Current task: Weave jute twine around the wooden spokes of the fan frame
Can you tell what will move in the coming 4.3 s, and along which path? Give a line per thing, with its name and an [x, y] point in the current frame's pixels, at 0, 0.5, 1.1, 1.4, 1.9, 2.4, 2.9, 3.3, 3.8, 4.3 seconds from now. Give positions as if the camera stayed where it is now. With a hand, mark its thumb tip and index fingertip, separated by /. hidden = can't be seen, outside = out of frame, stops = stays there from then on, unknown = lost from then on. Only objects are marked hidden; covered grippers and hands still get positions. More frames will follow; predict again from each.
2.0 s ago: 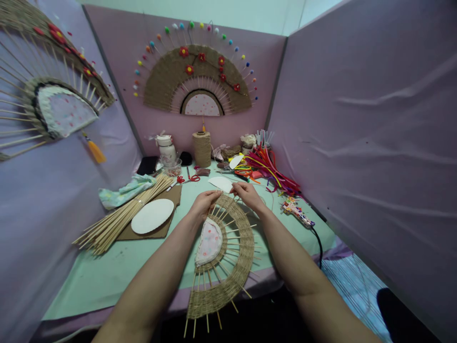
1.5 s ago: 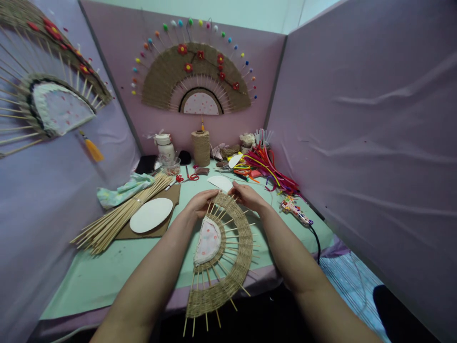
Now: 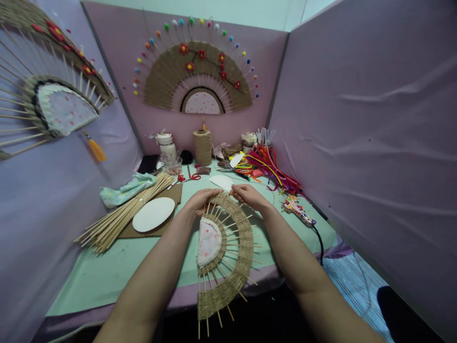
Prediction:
semicircular woven fan frame: [225, 249] [225, 248] [224, 249] [224, 250] [224, 250] [224, 250] [224, 251] [225, 243] [229, 238] [231, 236]
left hand: [221, 191]/[223, 192] [219, 190]/[221, 190] [221, 191]/[219, 193] [221, 191]/[218, 194] [222, 192]/[219, 195] [222, 192]/[218, 195] [221, 192]/[219, 195] [216, 187]/[217, 187] [212, 186]/[215, 184] [216, 191]/[220, 188]
right hand: [231, 186]/[230, 195] [232, 185]/[231, 192] [231, 188]/[230, 195] [231, 188]/[232, 191] [232, 187]/[232, 192] [233, 185]/[233, 189] [229, 193]/[232, 196] [234, 185]/[229, 196] [229, 195]/[228, 197] [231, 192]/[230, 193]

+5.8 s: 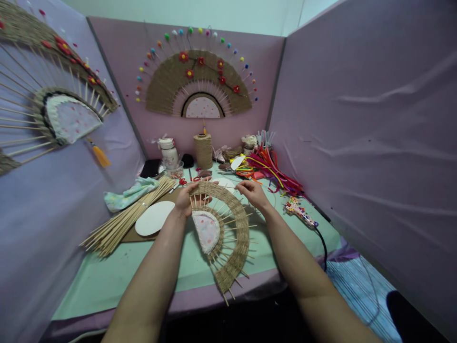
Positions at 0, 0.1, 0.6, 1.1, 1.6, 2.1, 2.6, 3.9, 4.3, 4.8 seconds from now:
semicircular woven fan frame: [223, 229] [223, 229] [221, 224] [222, 221] [223, 219] [229, 204] [219, 196] [217, 195] [214, 191] [212, 188]
loose strand of jute twine: [236, 189] [235, 188] [237, 187] [237, 188] [234, 189] [247, 185] [249, 201] [250, 202] [247, 203] [244, 203]
left hand: [199, 183]/[210, 177] [198, 183]/[209, 176] [194, 181]/[205, 174] [192, 180]/[202, 172] [192, 179]/[200, 175] [216, 194]/[220, 185] [205, 188]/[208, 178] [203, 187]/[207, 178] [201, 185]/[204, 176] [200, 183]/[201, 176]
right hand: [236, 185]/[236, 190] [236, 186]/[236, 190] [241, 182]/[238, 188] [240, 179]/[234, 189] [232, 189]/[235, 192] [243, 179]/[244, 183] [243, 177]/[241, 182] [245, 177]/[240, 183] [241, 179]/[239, 184] [240, 183]/[237, 182]

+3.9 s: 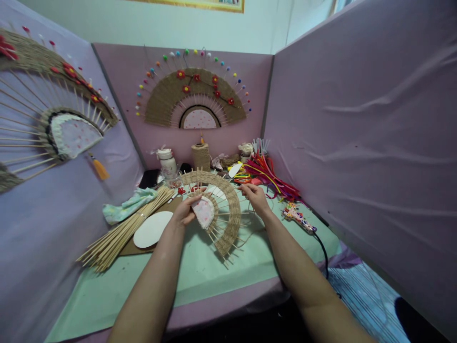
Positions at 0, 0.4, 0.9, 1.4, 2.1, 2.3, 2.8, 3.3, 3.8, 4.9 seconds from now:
semicircular woven fan frame: [216, 204] [213, 200] [211, 196] [207, 193] [203, 191] [201, 189] [197, 187] [193, 185] [190, 184] [185, 183]
loose strand of jute twine: [248, 210] [245, 210] [243, 210] [242, 210] [240, 211] [239, 210] [237, 211] [234, 211] [231, 214] [227, 210]
left hand: [202, 196]/[205, 187] [199, 194]/[202, 185] [199, 192]/[199, 185] [195, 191]/[196, 183] [190, 190]/[190, 182] [189, 189]/[189, 182] [186, 188]/[184, 180] [180, 188]/[178, 179] [178, 188]/[177, 181] [171, 189]/[169, 183]
right hand: [242, 185]/[238, 190] [239, 187]/[236, 192] [238, 190]/[235, 190] [237, 191]/[235, 191] [235, 192]/[231, 194] [236, 192]/[232, 191] [233, 194]/[233, 194] [235, 196]/[233, 196] [232, 200]/[229, 200] [228, 203]/[225, 204]

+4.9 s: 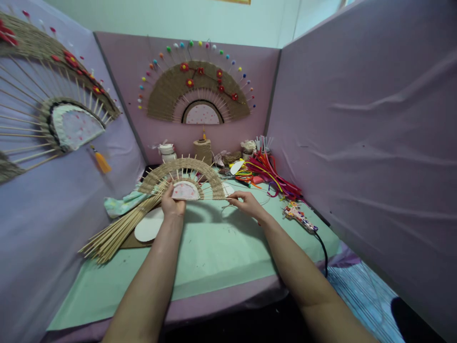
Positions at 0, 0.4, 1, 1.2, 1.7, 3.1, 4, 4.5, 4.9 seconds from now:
loose strand of jute twine: [228, 207] [225, 206] [219, 208] [221, 209] [224, 222] [224, 221] [233, 221] [226, 215] [227, 231]
left hand: [173, 184]/[171, 178] [171, 182]/[166, 176] [171, 185]/[169, 179] [177, 185]/[176, 179] [173, 185]/[171, 180] [217, 195]/[216, 182] [211, 193]/[213, 187] [215, 195]/[218, 190] [218, 197]/[226, 194]
right hand: [229, 200]/[226, 200] [230, 200]/[228, 200] [221, 206]/[220, 208] [223, 207]/[221, 207] [227, 195]/[222, 194] [229, 193]/[229, 193] [226, 195]/[226, 199] [225, 199]/[225, 207] [225, 208]/[219, 207]

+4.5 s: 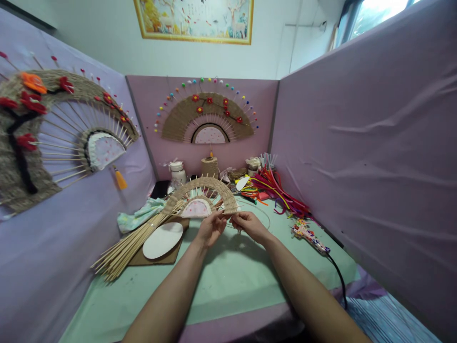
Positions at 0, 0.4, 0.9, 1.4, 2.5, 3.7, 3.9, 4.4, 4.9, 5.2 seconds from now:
semicircular woven fan frame: [199, 195] [203, 193] [212, 195] [218, 196] [215, 192] [192, 186] [185, 188] [185, 190] [185, 190] [190, 192]
loose strand of jute twine: [235, 232] [236, 249] [237, 249] [237, 249] [237, 249] [237, 249] [237, 249] [235, 243] [231, 244] [232, 245]
left hand: [223, 212]/[226, 206] [226, 214]/[233, 210] [238, 222]/[244, 220] [242, 227]/[247, 217] [237, 222]/[242, 214] [219, 209]/[222, 200] [215, 207]/[220, 198] [214, 207]/[217, 196] [212, 206]/[213, 195] [215, 210]/[215, 204]
right hand: [232, 216]/[233, 224] [232, 225]/[227, 224] [246, 173]/[244, 171] [216, 166]/[219, 170] [229, 176]/[232, 172] [231, 205]/[233, 201] [235, 200]/[232, 202] [227, 220]/[223, 207] [225, 224]/[226, 225] [226, 223]/[227, 223]

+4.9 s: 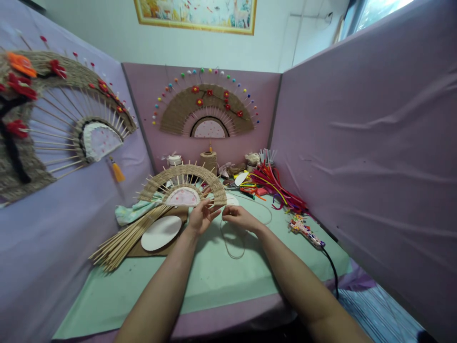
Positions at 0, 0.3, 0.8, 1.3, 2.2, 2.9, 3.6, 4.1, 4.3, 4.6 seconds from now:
semicircular woven fan frame: [183, 184] [188, 185] [193, 189] [194, 191] [190, 185] [197, 186] [204, 187] [208, 190] stops
loose strand of jute twine: [230, 236] [230, 237] [230, 235] [230, 235] [230, 233] [233, 233] [236, 235] [238, 235] stops
left hand: [211, 200]/[212, 189] [213, 204]/[213, 199] [213, 208]/[217, 198] [215, 210]/[220, 198] [214, 210]/[219, 196] [216, 214]/[224, 198] [216, 217]/[225, 201] [215, 217]/[226, 201] [214, 217]/[225, 203] [212, 218]/[224, 203]
right hand: [223, 217]/[224, 219] [224, 217]/[224, 216] [231, 201]/[234, 202] [230, 204]/[232, 205] [235, 204]/[235, 205] stops

